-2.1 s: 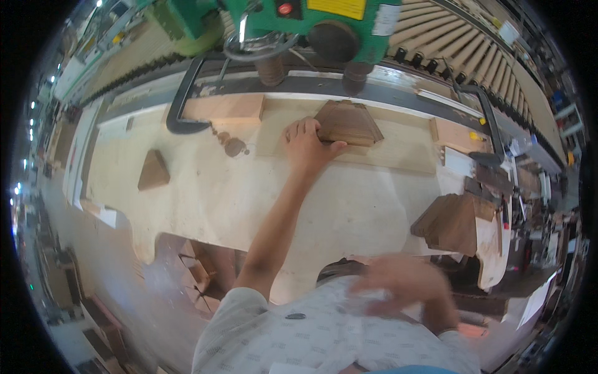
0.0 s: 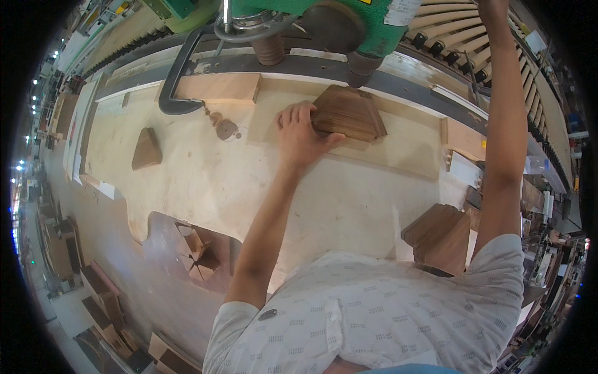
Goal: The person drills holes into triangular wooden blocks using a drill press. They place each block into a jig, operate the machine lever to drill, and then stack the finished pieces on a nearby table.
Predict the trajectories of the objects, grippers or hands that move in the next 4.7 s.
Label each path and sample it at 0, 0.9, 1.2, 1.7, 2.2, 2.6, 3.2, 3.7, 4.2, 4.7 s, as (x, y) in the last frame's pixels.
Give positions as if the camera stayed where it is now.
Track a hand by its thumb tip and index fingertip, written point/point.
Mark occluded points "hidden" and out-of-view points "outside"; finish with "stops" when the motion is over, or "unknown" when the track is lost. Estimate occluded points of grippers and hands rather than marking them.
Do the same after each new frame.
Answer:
triangular wooden block: (346, 114) (346, 114) (347, 114) (348, 116) (348, 116) (348, 117) (349, 116) (361, 113) (333, 112) (351, 143)
drill press feed lever: (487, 7) (440, 42) (427, 45) (406, 47) (394, 55) (393, 55) (392, 55) (402, 18) outside hidden
left hand: (340, 135)/(313, 107) (338, 137)/(313, 109) (338, 137)/(315, 110) (340, 138)/(315, 110) (340, 138)/(314, 110) (340, 140)/(316, 112) (341, 138)/(322, 111) (345, 133)/(333, 106) (322, 134)/(304, 109) (334, 167)/(327, 137)

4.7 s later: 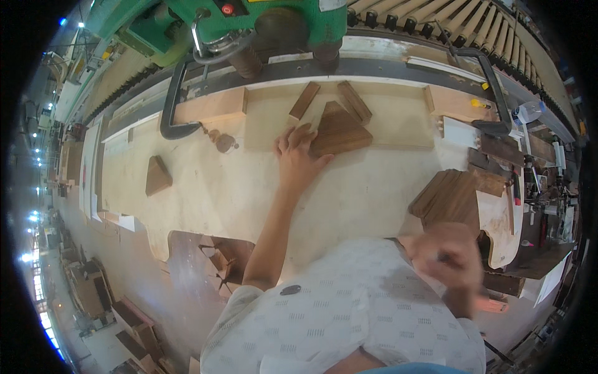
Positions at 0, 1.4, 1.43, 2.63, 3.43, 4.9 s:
triangular wooden block: (338, 132) (349, 206) (349, 206) (321, 111) (330, 106) (327, 107)
left hand: (328, 158)/(314, 132) (279, 185)/(304, 165) (279, 185)/(305, 166) (327, 142)/(295, 108) (335, 128)/(300, 101) (336, 127)/(312, 109)
right hand: (420, 262)/(416, 250) (380, 182)/(384, 158) (380, 181)/(384, 158) (345, 132)/(347, 122) (342, 151)/(347, 137) unknown

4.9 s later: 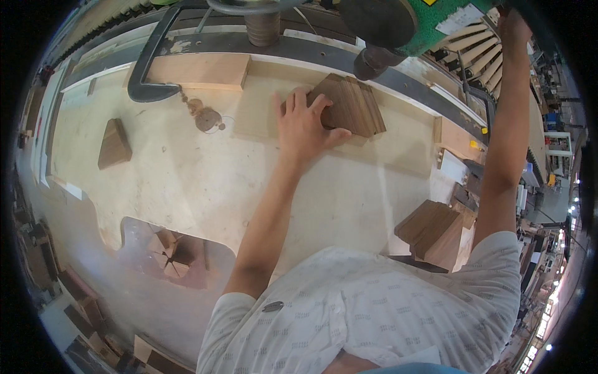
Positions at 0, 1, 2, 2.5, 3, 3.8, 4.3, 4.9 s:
triangular wooden block: (346, 108) (350, 109) (350, 110) (350, 109) (346, 108) (343, 107) (347, 149) (338, 146)
drill press feed lever: (503, 17) (421, 50) hidden hidden hidden outside hidden hidden
left hand: (347, 133)/(327, 105) (347, 133)/(327, 104) (346, 135)/(326, 106) (346, 133)/(325, 104) (343, 132)/(323, 103) (340, 131)/(318, 90) (338, 186)/(326, 136) (330, 197)/(333, 163)

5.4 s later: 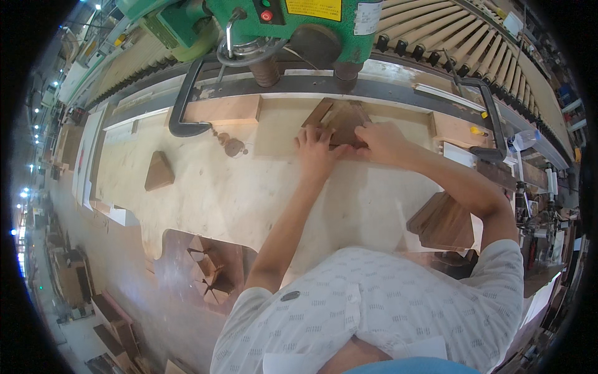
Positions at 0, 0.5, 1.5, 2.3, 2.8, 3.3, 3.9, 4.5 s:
drill press feed lever: hidden hidden hidden (432, 13) (402, 44) hidden hidden hidden
right hand: (362, 152)/(364, 140) (370, 155)/(376, 150) outside (433, 11)/(428, 8) (388, 48)/(402, 52) (372, 42)/(384, 48) (363, 41)/(374, 45) (355, 43)/(363, 44)

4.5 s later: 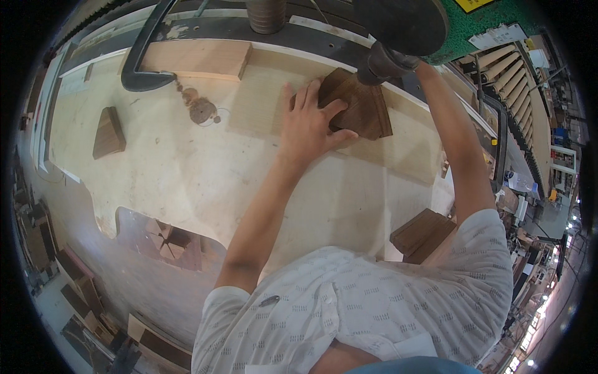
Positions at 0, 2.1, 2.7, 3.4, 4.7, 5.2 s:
triangular wooden block: (358, 108) (305, 170) (264, 198) (268, 206) (269, 211) (271, 212)
left hand: (354, 135)/(341, 105) (295, 176)/(279, 161) (250, 221)/(254, 211) (268, 236)/(234, 218) (267, 255)/(215, 235) (270, 265)/(215, 246)

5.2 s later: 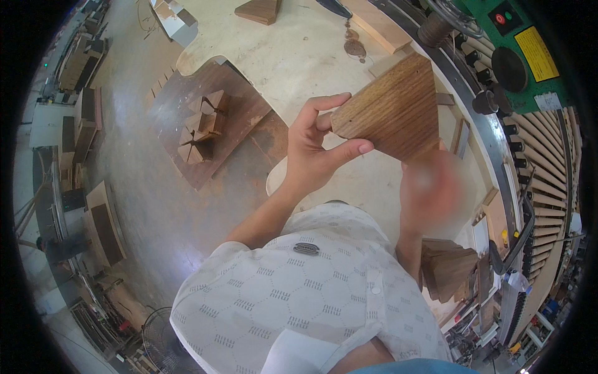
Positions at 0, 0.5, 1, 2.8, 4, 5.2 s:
triangular wooden block: (397, 112) (387, 109) hidden (368, 139) (399, 157) (383, 182)
pair of stacked triangular wooden blocks: (259, 10) (259, 10) (259, 10) (352, 131) (336, 143) (337, 149)
left hand: (368, 147)/(347, 97) (357, 137)/(337, 94) (286, 54)/(269, 49) (344, 149)/(356, 108) (335, 110)/(342, 111) (330, 109)/(348, 119)
right hand: (399, 165)/(435, 144) (386, 166)/(427, 146) (367, 155)/(379, 135) (362, 157)/(386, 124) (412, 171)/(418, 159) (404, 186)/(410, 177)

